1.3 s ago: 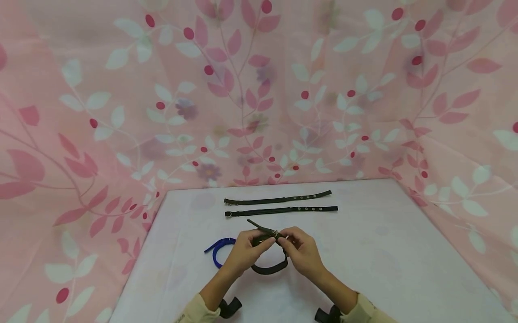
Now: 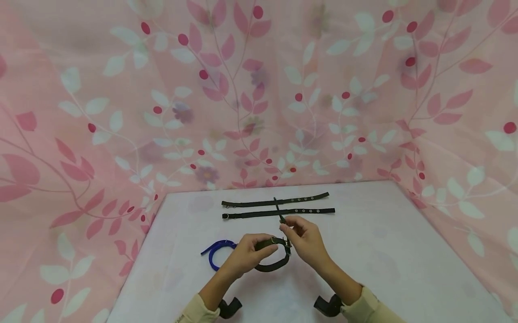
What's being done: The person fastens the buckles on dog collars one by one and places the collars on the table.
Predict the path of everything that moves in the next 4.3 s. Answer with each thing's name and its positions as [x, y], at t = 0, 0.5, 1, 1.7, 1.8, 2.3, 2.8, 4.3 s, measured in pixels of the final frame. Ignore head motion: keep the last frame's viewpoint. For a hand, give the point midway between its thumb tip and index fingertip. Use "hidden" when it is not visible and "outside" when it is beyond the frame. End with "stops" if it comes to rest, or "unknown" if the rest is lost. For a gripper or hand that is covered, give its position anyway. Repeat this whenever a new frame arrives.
dark green dog collar: [272, 251] [266, 244] [259, 237] [255, 241] [256, 242] [258, 243] [261, 244] [271, 251]
left hand: [277, 247] [266, 235] [260, 231] [261, 236] [262, 238] [262, 233] stops
right hand: [279, 226] [281, 221] [276, 230] [273, 238] [272, 239] [274, 232] stops

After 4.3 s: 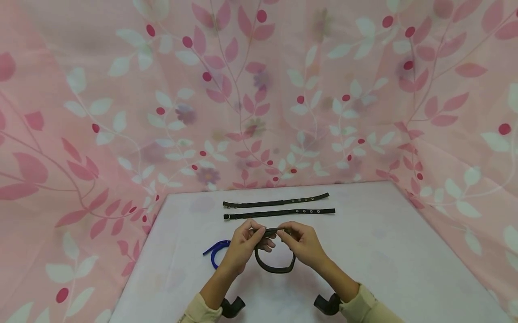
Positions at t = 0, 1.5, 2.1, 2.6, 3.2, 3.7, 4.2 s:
dark green dog collar: [274, 250] [267, 240] [269, 242] [269, 245] stops
left hand: [264, 232] [256, 248] [258, 246] [257, 249] [257, 249] [252, 227] [230, 218]
right hand: [276, 234] [274, 245] [276, 246] [276, 249] [277, 250] [287, 236] [302, 226]

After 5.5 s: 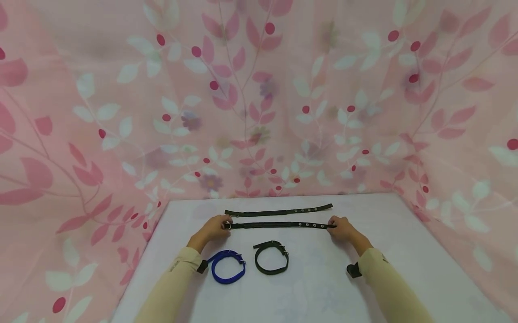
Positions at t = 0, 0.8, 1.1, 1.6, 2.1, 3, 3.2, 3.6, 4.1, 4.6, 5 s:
black dog collar: [280, 224] [278, 225] [278, 233] [277, 248] [273, 263] [271, 277] [272, 277] [274, 273] [279, 273] [281, 281] [280, 282]
left hand: [229, 231] [227, 224] [231, 220] [228, 214] [227, 221] [227, 229] [229, 231] [232, 229] [239, 228] [251, 229] [254, 231]
right hand: [328, 230] [327, 221] [324, 218] [317, 224] [314, 230] [305, 244] [307, 242] [308, 240] [309, 238] [300, 245] [295, 244]

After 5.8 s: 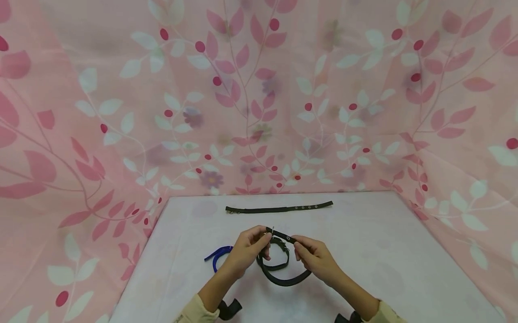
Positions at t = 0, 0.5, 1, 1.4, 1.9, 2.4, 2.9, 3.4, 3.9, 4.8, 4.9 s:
left hand: [272, 238] [279, 249] [279, 247] [280, 246] [282, 246] [286, 248] [284, 246] [283, 248] [284, 254] stops

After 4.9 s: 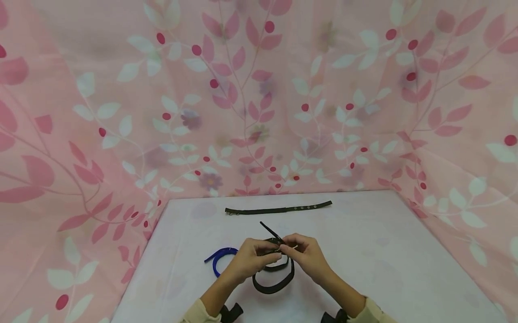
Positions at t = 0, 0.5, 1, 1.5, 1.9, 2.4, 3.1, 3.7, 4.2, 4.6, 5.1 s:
black dog collar: [274, 266] [271, 267] [271, 265] [273, 264] [274, 263] [272, 261] [263, 251] [260, 247] [259, 250] stops
left hand: [281, 255] [283, 259] [280, 251] [281, 250] [280, 254] [278, 251] [265, 239] [261, 234] [265, 238] [267, 240] [269, 243]
right hand: [278, 248] [276, 246] [285, 237] [285, 232] [288, 230] [290, 228] [287, 236] [282, 241] [281, 243] [279, 246] [276, 246]

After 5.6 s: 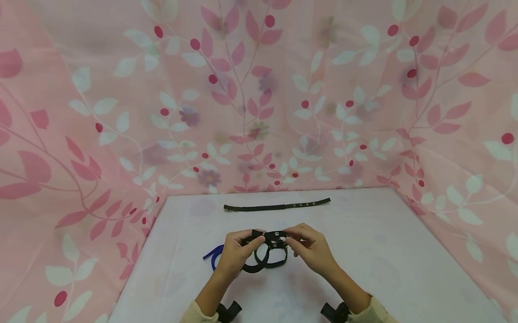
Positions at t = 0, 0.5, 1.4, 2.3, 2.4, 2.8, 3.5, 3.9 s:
left hand: [264, 238] [266, 239] [270, 242] [275, 245] stops
right hand: [283, 239] [283, 240] [280, 242] [278, 246] [279, 246] [283, 246] [281, 247] [275, 249]

